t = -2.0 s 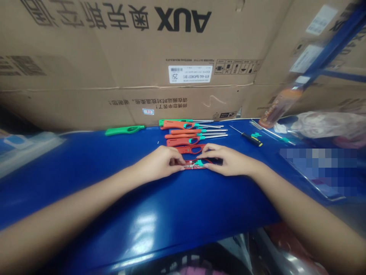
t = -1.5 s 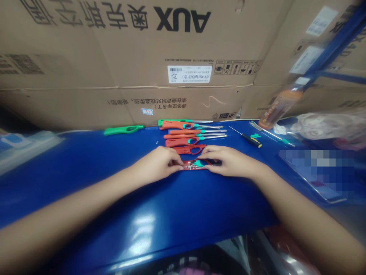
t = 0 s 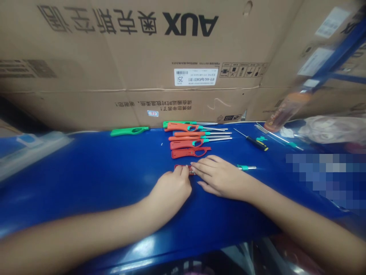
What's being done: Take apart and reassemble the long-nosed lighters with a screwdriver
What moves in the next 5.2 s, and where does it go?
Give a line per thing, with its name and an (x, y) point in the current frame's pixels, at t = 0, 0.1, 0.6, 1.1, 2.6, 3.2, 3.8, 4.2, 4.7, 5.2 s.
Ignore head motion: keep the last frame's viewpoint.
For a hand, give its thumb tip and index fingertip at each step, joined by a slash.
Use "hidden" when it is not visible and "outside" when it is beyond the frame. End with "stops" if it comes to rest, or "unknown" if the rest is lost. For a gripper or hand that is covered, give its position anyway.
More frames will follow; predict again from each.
red long-nosed lighter: (193, 170) (193, 170) (202, 168) (203, 167) (200, 167) (200, 169) (199, 164) (202, 157) (199, 163) (200, 162)
red lighter casing half: (189, 153) (189, 153) (189, 153) (189, 153) (195, 166) (195, 167) (196, 163) (199, 156) (195, 162) (196, 161)
left hand: (180, 179)/(184, 177) (181, 177)/(182, 178) (190, 172)/(193, 169) (194, 173)/(201, 171) (184, 174)/(187, 167) (184, 174)/(189, 166) (192, 168)/(188, 165) (190, 163)/(185, 162) (195, 155)/(195, 168) (195, 169)/(198, 165)
right hand: (199, 184)/(191, 172) (200, 181)/(191, 170) (216, 167)/(213, 167) (216, 169)/(214, 171) (205, 171)/(199, 160) (206, 173)/(200, 164) (204, 168)/(203, 166) (211, 159)/(211, 157) (205, 168)/(199, 160) (209, 167)/(204, 160)

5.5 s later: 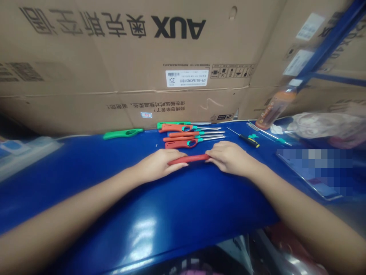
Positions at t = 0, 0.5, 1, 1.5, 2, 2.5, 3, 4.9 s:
red long-nosed lighter: (194, 159) (190, 156) (192, 163) (192, 172) (197, 159) (196, 164) stops
red lighter casing half: (189, 159) (187, 156) (189, 163) (190, 172) (192, 159) (191, 164) stops
left hand: (186, 166)/(190, 161) (183, 162)/(188, 156) (188, 168)/(188, 169) (191, 178)/(189, 184) (187, 167)/(188, 156) (168, 149)/(167, 147) (154, 146)/(154, 145) (149, 141)/(150, 139)
right hand: (207, 159)/(207, 158) (207, 158)/(204, 148) (203, 161)/(200, 159) (202, 170)/(199, 171) (213, 157)/(211, 157) (230, 135)/(231, 134) (245, 142)/(247, 140) (243, 137)/(245, 134)

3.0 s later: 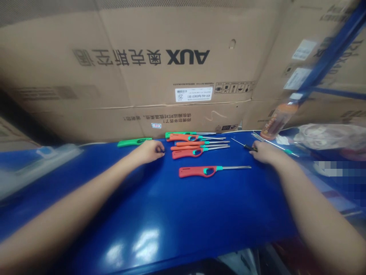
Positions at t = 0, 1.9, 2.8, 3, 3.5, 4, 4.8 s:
black and yellow screwdriver: (248, 147) (250, 143) (216, 152) (215, 153) (214, 153) stops
left hand: (162, 154)/(163, 153) (158, 149)/(159, 147) (181, 151)/(181, 144) stops
right hand: (250, 152)/(252, 150) (248, 147)/(249, 143) (216, 156)/(214, 153) (215, 157)/(214, 154) (215, 157)/(213, 154) (215, 157)/(213, 154) (214, 160)/(212, 157)

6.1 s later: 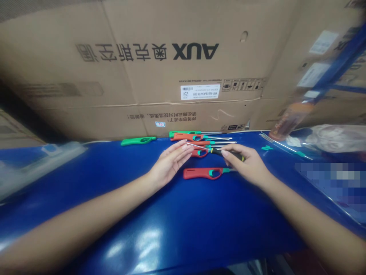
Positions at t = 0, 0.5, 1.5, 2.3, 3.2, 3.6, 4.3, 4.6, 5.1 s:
red long-nosed lighter: (208, 173) (208, 175) (215, 177) (213, 175) (215, 177) stops
red lighter casing half: (202, 173) (203, 175) (211, 178) (210, 176) (212, 177) stops
black and yellow screwdriver: (222, 152) (244, 124) (220, 153) (214, 146) (210, 152) (206, 152) stops
left hand: (185, 146)/(186, 141) (191, 189)/(199, 171) (205, 190)/(210, 176) stops
right hand: (221, 152)/(219, 154) (238, 116)/(238, 120) (211, 148)/(215, 149) (213, 148)/(207, 133) (200, 153)/(198, 139) (205, 149)/(196, 132) (205, 145)/(197, 137) (204, 147)/(201, 138) (205, 148)/(197, 140)

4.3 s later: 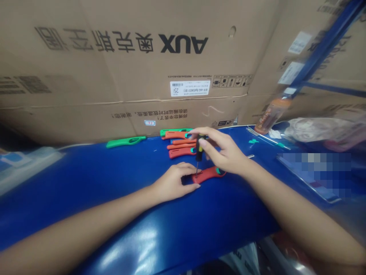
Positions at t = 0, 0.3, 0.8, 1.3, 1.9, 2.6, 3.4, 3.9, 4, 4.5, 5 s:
right hand: (200, 144)/(191, 136) (199, 146)/(195, 137) (200, 146)/(191, 139) (200, 145)/(187, 139) (202, 148)/(189, 143) (201, 151)/(188, 149) (198, 153)/(196, 143) (201, 149)/(189, 141) (198, 154)/(195, 145) (202, 148)/(187, 142) (198, 158)/(190, 150)

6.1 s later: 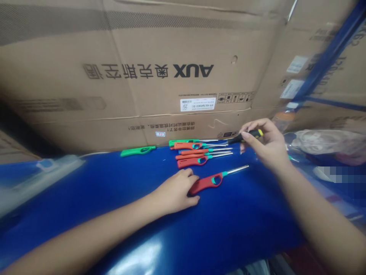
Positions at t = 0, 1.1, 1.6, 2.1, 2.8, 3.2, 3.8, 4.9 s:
red long-nosed lighter: (210, 182) (193, 141) stops
red lighter casing half: (205, 183) (189, 141) stops
black and yellow screwdriver: (246, 136) hidden hidden (249, 157) (249, 157) (249, 157) (249, 157) hidden
green lighter casing half: (137, 150) (137, 150) (137, 156) (217, 188) (212, 179) (206, 173) (216, 172) (215, 171)
green lighter casing half: hidden hidden hidden (211, 191) (208, 182) (213, 185) stops
metal lighter nozzle tube with teal collar: (279, 153) (279, 153) (279, 153) (279, 153) (279, 153) (279, 153) (269, 146) (221, 158)
left hand: (199, 199)/(201, 184) (174, 138)/(176, 135) (132, 163)/(133, 158) (207, 197)/(208, 188) (203, 187)/(204, 177) (195, 179)/(199, 172) (202, 190)/(211, 181) (203, 176)/(205, 168)
right hand: (242, 135)/(249, 132) (238, 158)/(235, 153) (226, 164)/(220, 158) (214, 199)/(212, 183) (217, 183)/(216, 175) (220, 185)/(221, 184) (261, 146)/(264, 141) (229, 160)/(226, 162)

